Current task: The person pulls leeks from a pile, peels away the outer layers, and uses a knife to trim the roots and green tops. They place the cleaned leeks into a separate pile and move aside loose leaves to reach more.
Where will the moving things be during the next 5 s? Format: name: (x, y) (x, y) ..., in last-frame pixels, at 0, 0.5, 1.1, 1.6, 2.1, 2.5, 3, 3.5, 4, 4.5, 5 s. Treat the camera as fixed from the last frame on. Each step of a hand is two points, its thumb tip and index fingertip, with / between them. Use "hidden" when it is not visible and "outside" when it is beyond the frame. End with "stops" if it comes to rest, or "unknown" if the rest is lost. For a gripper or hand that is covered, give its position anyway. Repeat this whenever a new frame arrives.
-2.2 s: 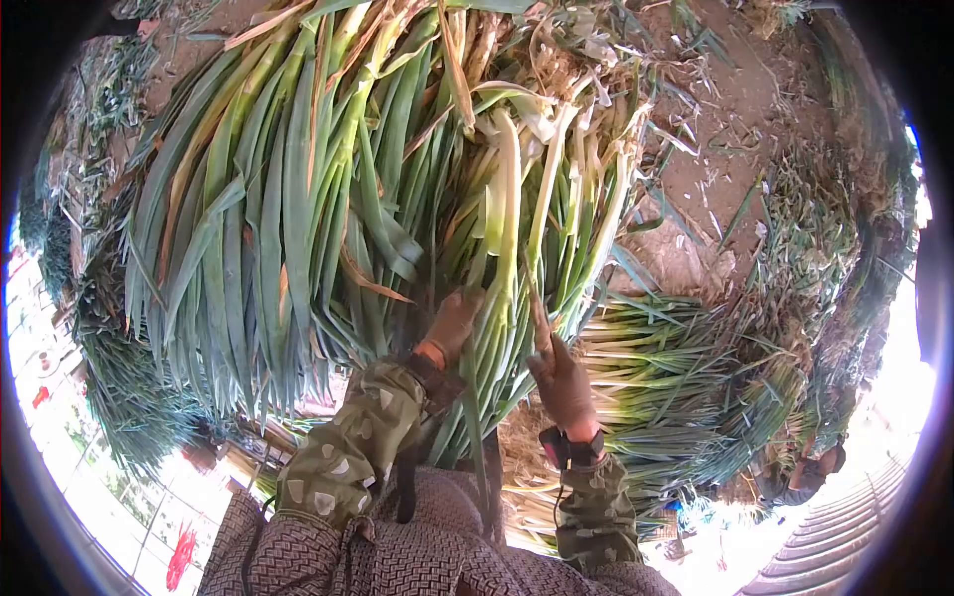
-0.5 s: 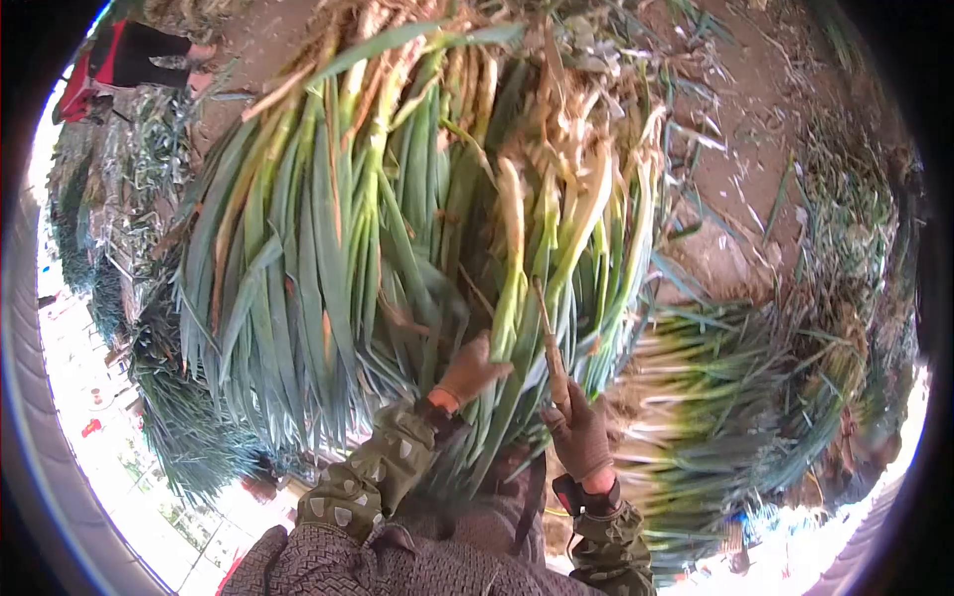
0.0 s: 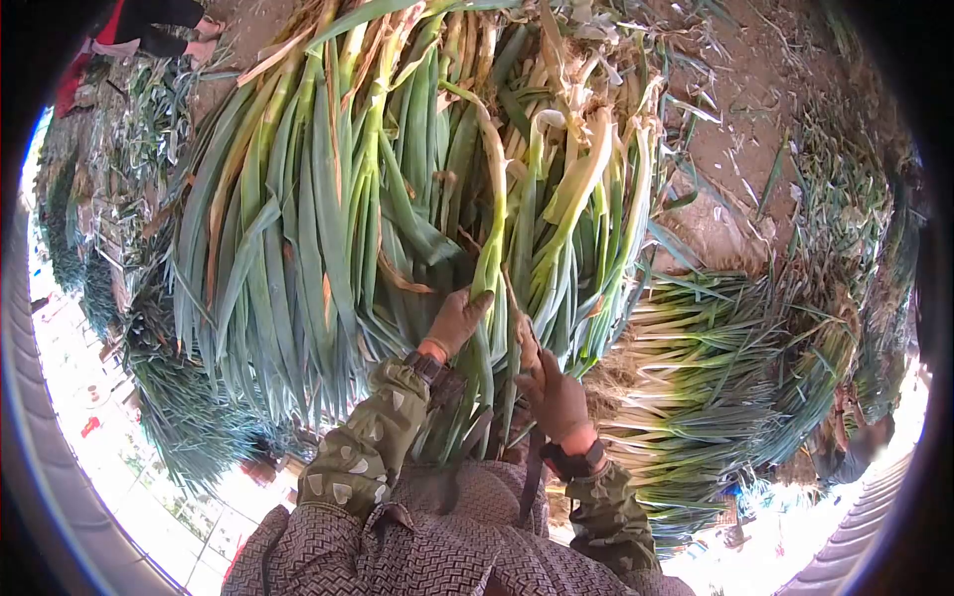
knife with wooden handle: (522, 325) (521, 242) (530, 190) (552, 265) (528, 306) (524, 326) (531, 231) (545, 180) (563, 223) (527, 238) (538, 253)
leek with curved pale stalk: (486, 280) (488, 263) (501, 269) (558, 301) (558, 301) (558, 301) (558, 301) hidden hidden hidden hidden
thin leek: hidden hidden hidden (501, 251) (511, 268) (496, 277) (495, 273) (518, 271) (502, 254) (497, 241) hidden
leek with hooked root end: hidden hidden hidden hidden hidden hidden hidden hidden (417, 111) (418, 80) (501, 211)
left hand: (494, 295)/(493, 294) (488, 288)/(490, 301) (511, 320)/(507, 313) (514, 290)/(508, 280) (513, 288)/(504, 282) (488, 278)/(491, 278) (500, 286)/(491, 279) (524, 294)/(511, 266) (491, 245)/(479, 218) (415, 111)/(400, 90) (474, 268)/(476, 245)
right hand: (519, 379)/(541, 352) (517, 283)/(538, 274) (530, 245)/(529, 221) (541, 304)/(562, 284) (529, 361)/(547, 335) (526, 379)/(544, 357) (528, 271)/(547, 259) (542, 213)/(548, 208) (545, 255)/(562, 236) (523, 286)/(534, 261) (535, 314)/(547, 294)

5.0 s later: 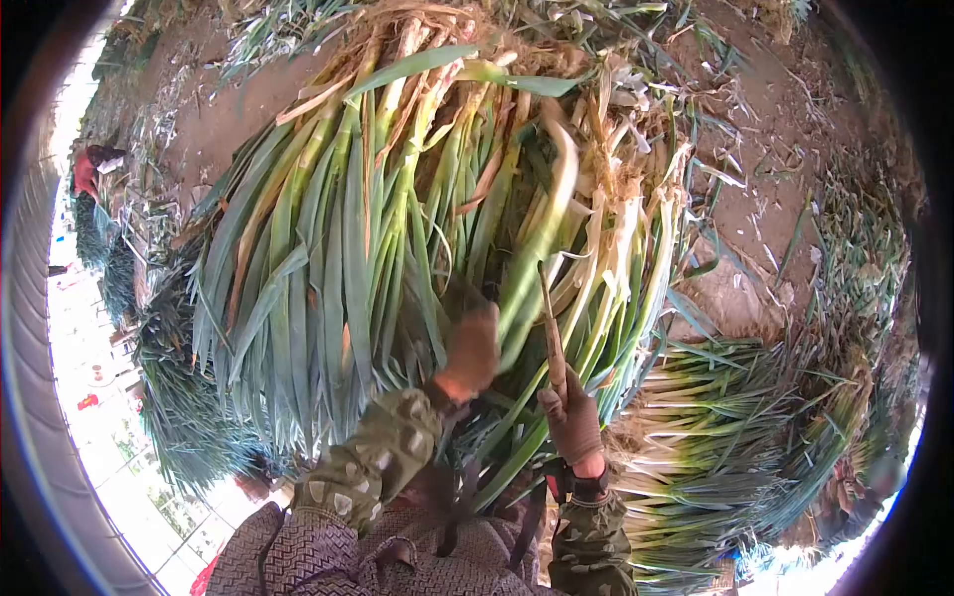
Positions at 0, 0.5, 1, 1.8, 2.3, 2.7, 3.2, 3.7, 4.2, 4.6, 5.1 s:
knife with wooden handle: (552, 328) (541, 379) (551, 335) (582, 239) (587, 247) (569, 354) (572, 370) (527, 322) (566, 338) (539, 397) (518, 392)
leek with hooked root end: (520, 283) (513, 327) (514, 324) (522, 312) (525, 317) (540, 301) (567, 377) (554, 376) stops
long slender leek: hidden hidden hidden hidden hidden hidden hidden (445, 181) (512, 280) (516, 324) (513, 327)
left hand: (489, 335)/(494, 313) (512, 352)/(514, 337) (512, 343)/(517, 338) (505, 329)/(513, 341) (520, 321)/(514, 301) (535, 315)/(524, 300) (574, 394)/(570, 380) (450, 204)/(434, 177) (511, 297)/(496, 286) (501, 355)/(495, 345) (499, 346)/(489, 340)
right hand: (542, 388)/(557, 367) (524, 431)/(549, 411) (534, 384)/(560, 367) (565, 270)/(588, 269) (574, 267)/(589, 271) (557, 396)/(573, 380) (561, 404)/(578, 382) (517, 383)/(535, 351) (552, 405)/(566, 375) (523, 455)/(551, 427) (503, 446)/(531, 422)

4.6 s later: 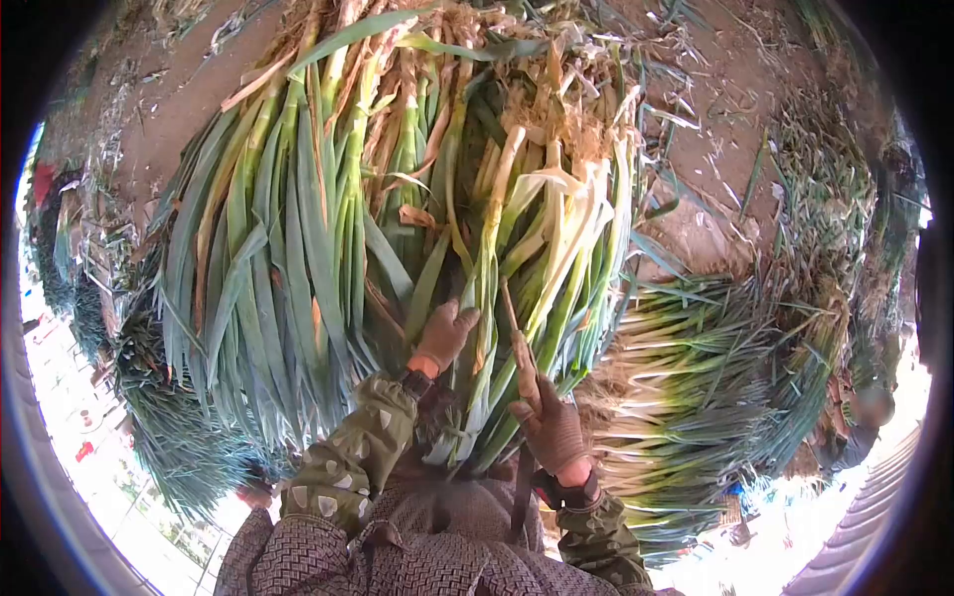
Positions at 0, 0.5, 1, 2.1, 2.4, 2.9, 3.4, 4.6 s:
knife with wooden handle: (519, 343) (496, 341) (500, 281) (517, 234) (529, 179) (531, 322) (535, 305) (492, 274)
long slender leek: (484, 276) (474, 281) (473, 285) (480, 259) (485, 255) (492, 273) (506, 278) (489, 265)
thick straight leek: hidden hidden hidden hidden hidden hidden (403, 174) (407, 153)
left hand: (474, 308)/(466, 300) (470, 299)/(460, 295) (464, 296)/(463, 300) (492, 291)/(483, 284) (496, 295)/(483, 286) (505, 297)/(512, 295) (489, 290)/(502, 294) (416, 169)/(399, 161)
right hand: (513, 404)/(536, 371) (491, 398)/(515, 371) (494, 328)/(517, 314) (503, 274)/(529, 270) (515, 212)/(543, 212) (527, 377)/(545, 351) (530, 360)/(551, 333) (488, 323)/(505, 303)

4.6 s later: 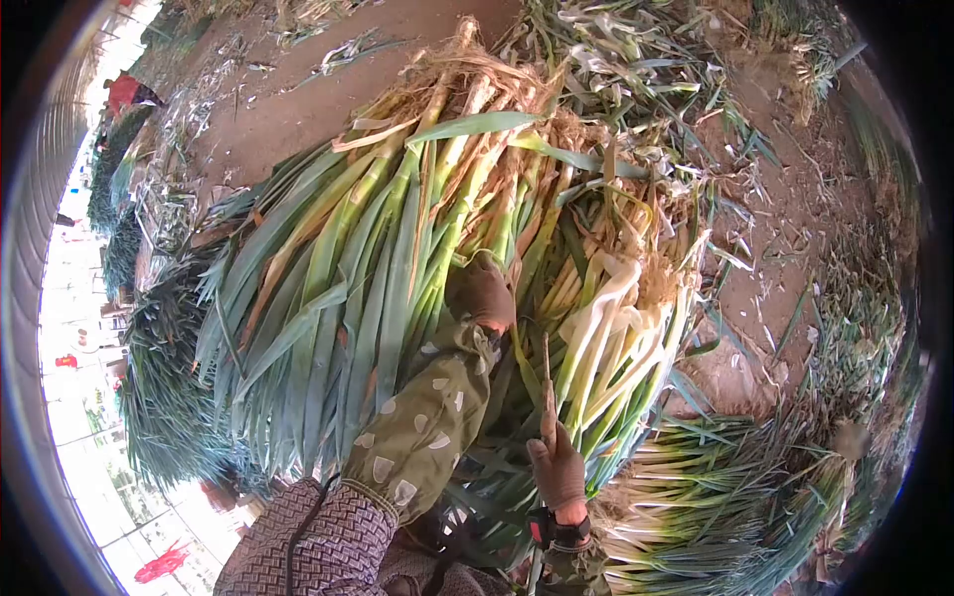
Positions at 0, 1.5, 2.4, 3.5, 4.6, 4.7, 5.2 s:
knife with wooden handle: (547, 395) (531, 447) (527, 409) (556, 282) (589, 460) (585, 460) (607, 483)
thick straight leek: (495, 256) (518, 369) (522, 373) (522, 370) (525, 385) (530, 392) (545, 396)
left hand: (499, 273)/(486, 261) (512, 366)/(507, 363) (506, 362)/(503, 363) (496, 370)/(502, 359) (523, 403)/(511, 380) (529, 409)/(515, 389) (552, 418)/(539, 393)
right hand: (532, 439)/(551, 423) (513, 498)/(537, 477) (514, 449)/(541, 438) (545, 307)/(568, 311) (553, 484)/(573, 471) (551, 489)/(575, 470) (567, 494)/(584, 480)

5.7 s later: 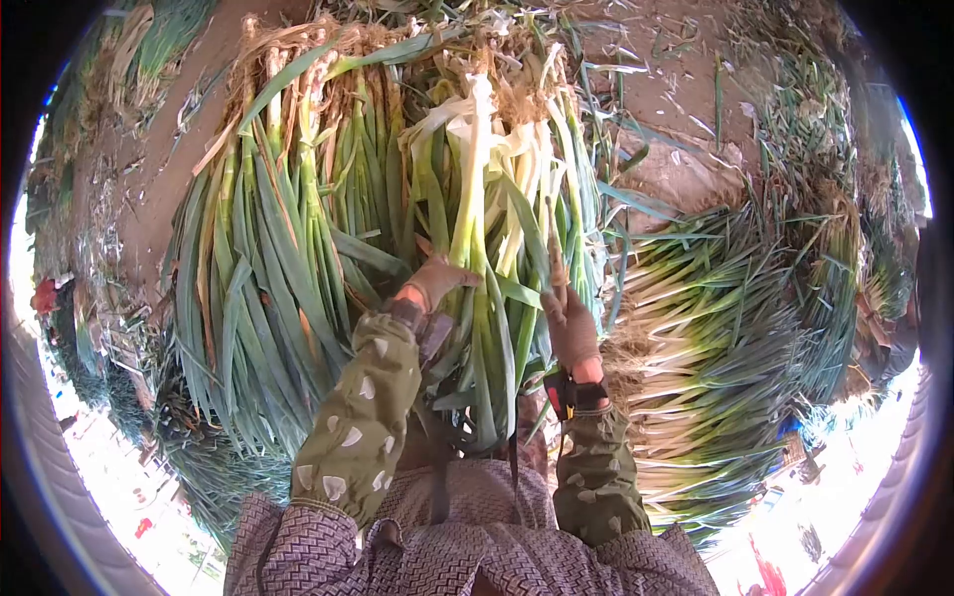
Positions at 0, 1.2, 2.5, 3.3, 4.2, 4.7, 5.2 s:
knife with wooden handle: (556, 256) (572, 238) (446, 312) (452, 412) stops
long slender leek: (479, 268) (478, 275) (358, 244) (351, 252) (385, 277) (390, 290) (399, 290)
thick straight leek: (459, 256) (463, 264) (334, 223) (314, 247) (349, 274) (354, 285) (364, 286)
pair of leeks with loose skins: hidden (557, 227) (557, 227) (432, 177) (359, 197) (391, 245) (396, 245)
left hand: (483, 277)/(471, 261) (482, 293)/(477, 269) (372, 250)/(377, 229) (348, 274)/(348, 256) (381, 297)/(380, 275) (381, 306)/(381, 292) (394, 316)/(393, 291)
right hand: (541, 296)/(552, 286) (564, 267)/(564, 269) (443, 311)/(458, 291) (468, 197)/(476, 194) (434, 198)/(430, 197) (441, 233)/(439, 238) (452, 234)/(446, 229)

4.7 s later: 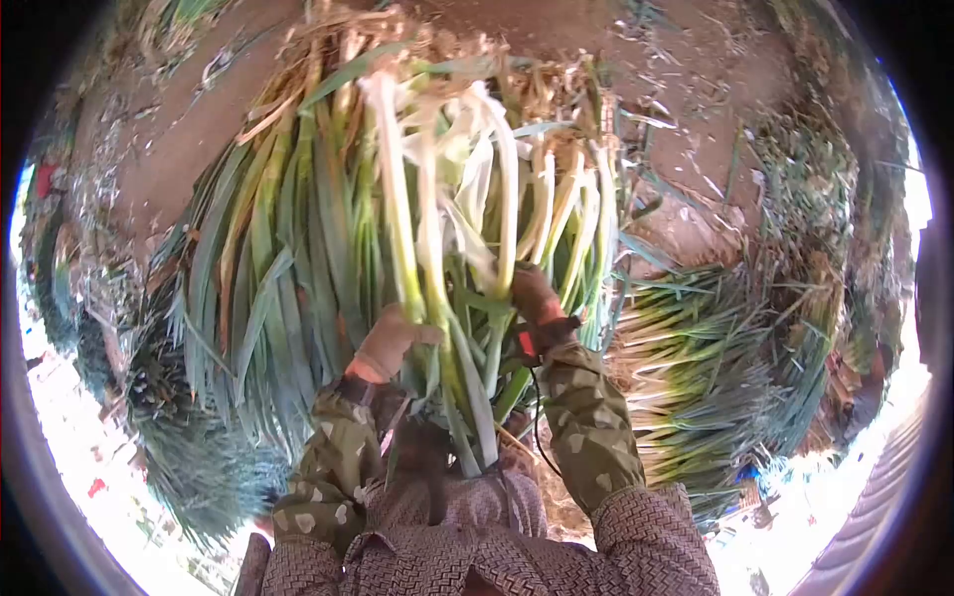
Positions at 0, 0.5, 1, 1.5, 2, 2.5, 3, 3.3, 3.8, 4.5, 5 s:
long slender leek: (438, 310) (447, 311) (444, 298) (510, 240) (646, 356) (531, 491) (524, 518) (582, 524) (556, 536) (580, 549) (563, 544)
thick straight leek: (413, 302) (422, 305) (411, 289) (491, 242) (677, 354) (548, 493) (540, 524) (593, 527) (572, 540) (594, 558) (583, 549)
pair of leeks with loose skins: (489, 283) (489, 283) (548, 214) (456, 310) outside outside outside (567, 587) outside outside outside
strip of leek skin: hidden hidden hidden hidden hidden hidden (422, 290) (160, 35) hidden hidden hidden
strip of leek skin: hidden hidden hidden hidden hidden hidden hidden hidden (524, 431) (227, 80) hidden
left hand: (439, 328)/(437, 313) (450, 339)/(449, 314) (448, 322)/(446, 300) (527, 329)/(528, 297) (553, 451)/(476, 300) (477, 376)/(421, 252) (477, 276)/(480, 245) (195, 14)/(241, 18) (519, 471)/(549, 420) (350, 104)/(356, 48) (568, 432)/(571, 365)
right hand: (492, 263)/(486, 266) (501, 265)/(493, 258) (569, 171)/(558, 187) (476, 278)/(551, 187) (659, 411)/(727, 287) (528, 517)/(552, 465) (523, 537)/(555, 493) (567, 543)/(602, 508) (539, 557)/(561, 522) (561, 571)/(578, 546) (546, 563)/(566, 535)

